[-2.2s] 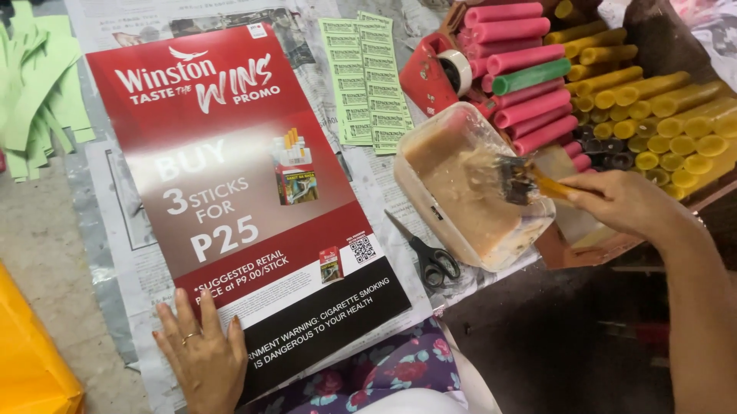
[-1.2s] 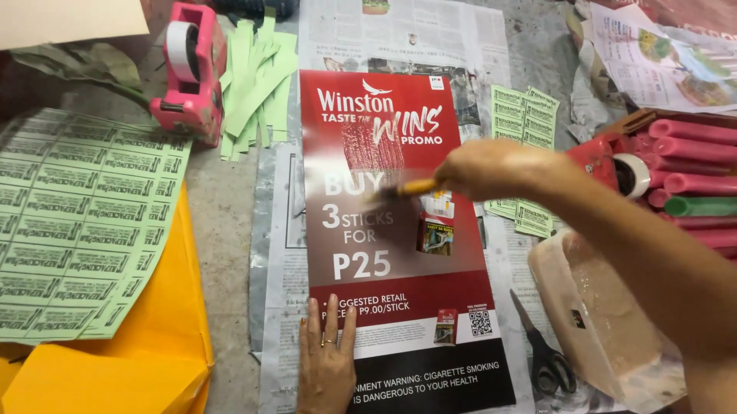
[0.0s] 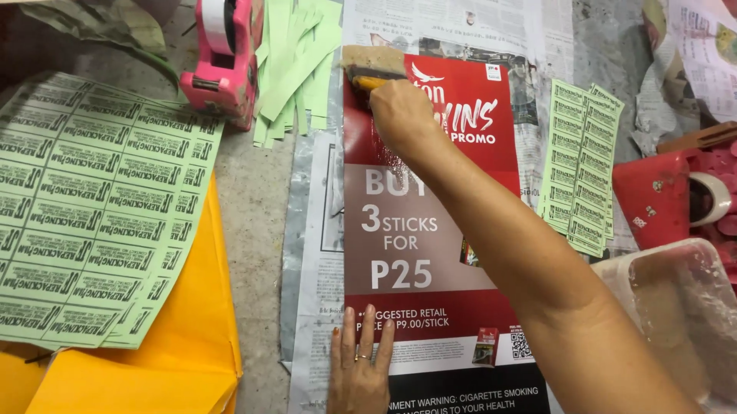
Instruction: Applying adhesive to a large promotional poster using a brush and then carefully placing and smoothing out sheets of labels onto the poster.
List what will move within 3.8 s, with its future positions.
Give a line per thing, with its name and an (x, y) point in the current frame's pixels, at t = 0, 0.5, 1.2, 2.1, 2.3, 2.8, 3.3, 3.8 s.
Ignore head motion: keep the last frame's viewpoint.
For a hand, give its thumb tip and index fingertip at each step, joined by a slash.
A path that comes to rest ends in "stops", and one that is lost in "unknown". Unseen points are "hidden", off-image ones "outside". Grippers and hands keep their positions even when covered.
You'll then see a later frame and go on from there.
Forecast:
yellow-handled paintbrush: (378, 80) (446, 219) (453, 107) (508, 166) (524, 303) (469, 183) (493, 279) (425, 350)
left hand: (372, 357)/(390, 320) (378, 355)/(392, 318) (376, 349)/(389, 319) (377, 352)/(389, 318) (375, 355)/(391, 319) (403, 383)/(388, 340) outside/(372, 394) outside/(373, 399)
right hand: (391, 98)/(394, 120) (476, 212)/(493, 249) (466, 128)/(469, 127) (530, 176)/(515, 197) (584, 346)/(551, 305) (478, 215)/(480, 204) (528, 314)/(509, 292) (466, 370)/(452, 356)

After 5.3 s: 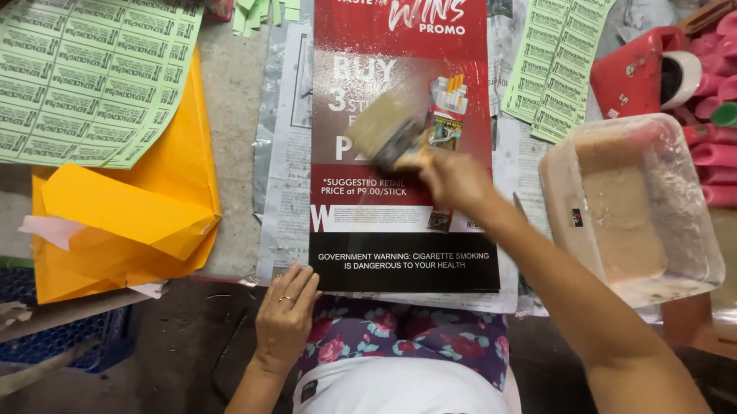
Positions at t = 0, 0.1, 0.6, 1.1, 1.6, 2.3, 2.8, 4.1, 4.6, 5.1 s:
yellow-handled paintbrush: (405, 149) (388, 200) (412, 209) (374, 261) (522, 242) (521, 246) (528, 195) (440, 112) (605, 247) (640, 255)
left hand: (319, 290)/(317, 276) (320, 290)/(317, 277) (310, 291)/(313, 288) (307, 293)/(312, 288) (312, 290)/(317, 287) (302, 290)/(316, 287) (303, 293)/(314, 287) (303, 284)/(314, 278) (298, 286)/(304, 282) (247, 272)/(237, 277)
right hand: (428, 174)/(437, 174) (416, 219)/(421, 212) (444, 224)/(440, 209) (406, 272)/(410, 264) (555, 245)/(558, 244) (544, 245)/(550, 249) (565, 180)/(576, 193) (455, 139)/(461, 143) (628, 298)/(631, 262) (644, 266)/(650, 261)

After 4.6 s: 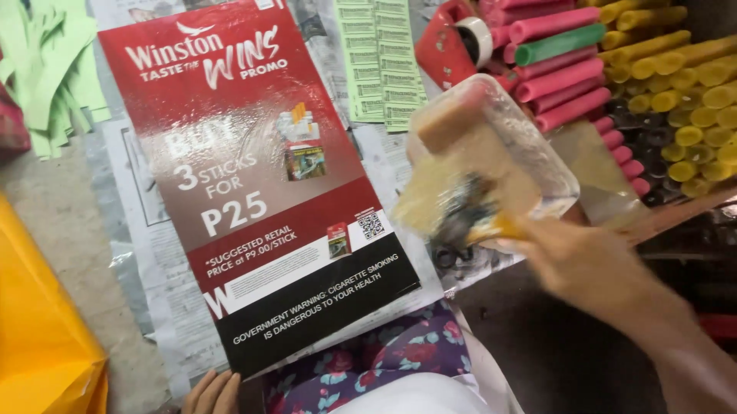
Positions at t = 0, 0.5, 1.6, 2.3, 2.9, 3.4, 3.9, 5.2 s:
yellow-handled paintbrush: (478, 219) (536, 190) (524, 188) stops
left hand: (234, 381)/(238, 373) (155, 408)/outside outside outside outside outside outside outside
right hand: (518, 251)/(508, 218) (543, 198)/(546, 192) (441, 285)/(422, 257) (445, 283)/(426, 255) (268, 303)/(249, 287) (27, 337)/outside outside unknown

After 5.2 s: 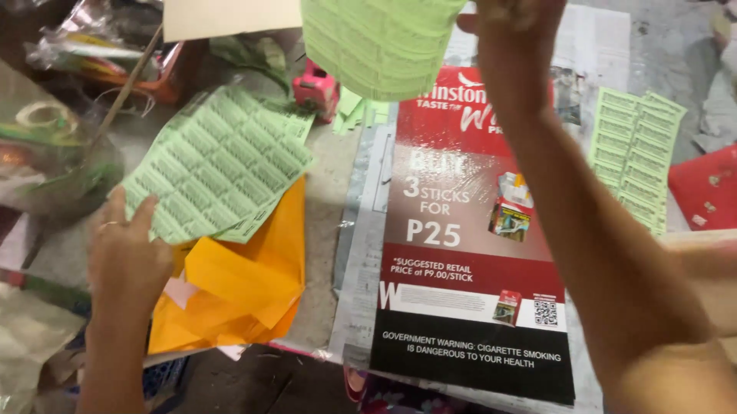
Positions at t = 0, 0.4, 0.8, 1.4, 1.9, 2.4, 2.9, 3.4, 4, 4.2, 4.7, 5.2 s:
large green label sheet: hidden (377, 133) (345, 172) (318, 132) (475, 64) (479, 105) (474, 113) stops
large green label sheet: (219, 167) (241, 178) stops
left hand: (160, 241)/(158, 198) (281, 172)/(261, 139) (279, 192)/(281, 145) (242, 171)/(233, 100) (384, 76)/(375, 66) (411, 105)/(406, 92) (419, 103)/(405, 85) (462, 109)/(446, 82) (461, 107)/(446, 80) (461, 107)/(446, 80) (459, 113)/(448, 84) (415, 149)/(425, 113)

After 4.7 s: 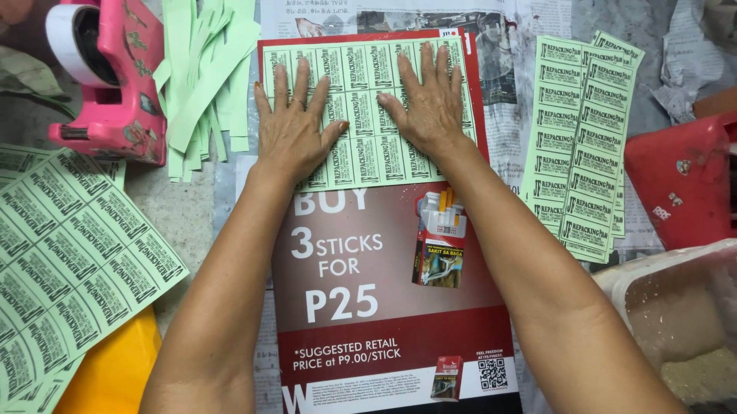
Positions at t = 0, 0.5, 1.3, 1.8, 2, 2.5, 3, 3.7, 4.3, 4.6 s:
large green label sheet: (67, 265) (67, 265) (45, 261) (44, 257) (41, 260) (45, 250) outside (291, 401) (379, 310) (387, 262)
left hand: (348, 124)/(326, 77) (297, 188)/(300, 130) (40, 324)/(47, 318) (49, 327)/(69, 315) (95, 326)/(77, 313) (116, 309)/(104, 302) outside outside (273, 355)/(264, 334) (285, 290)/(267, 269)
right hand: (379, 100)/(397, 55) (437, 182)/(431, 117) (550, 301)/(532, 248) outside/(453, 395) outside outside (222, 398)/(225, 356) (357, 408)/(363, 391) (484, 320)/(498, 281) (479, 264)/(493, 230)

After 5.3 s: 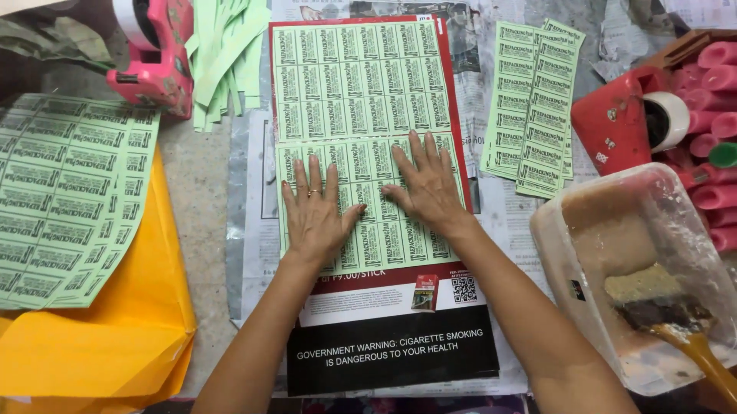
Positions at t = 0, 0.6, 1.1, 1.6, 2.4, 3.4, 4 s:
left hand: (362, 202)/(332, 168) (362, 203)/(332, 165) (364, 204)/(334, 165) (362, 207)/(334, 168) (293, 272)/(302, 211) (242, 369)/(238, 359) (243, 367)/(240, 348)
right hand: (380, 187)/(393, 150) (381, 188)/(394, 148) (381, 188)/(394, 148) (382, 187)/(395, 150) (432, 260)/(419, 208) (532, 198)/(549, 182) (546, 175)/(539, 151)

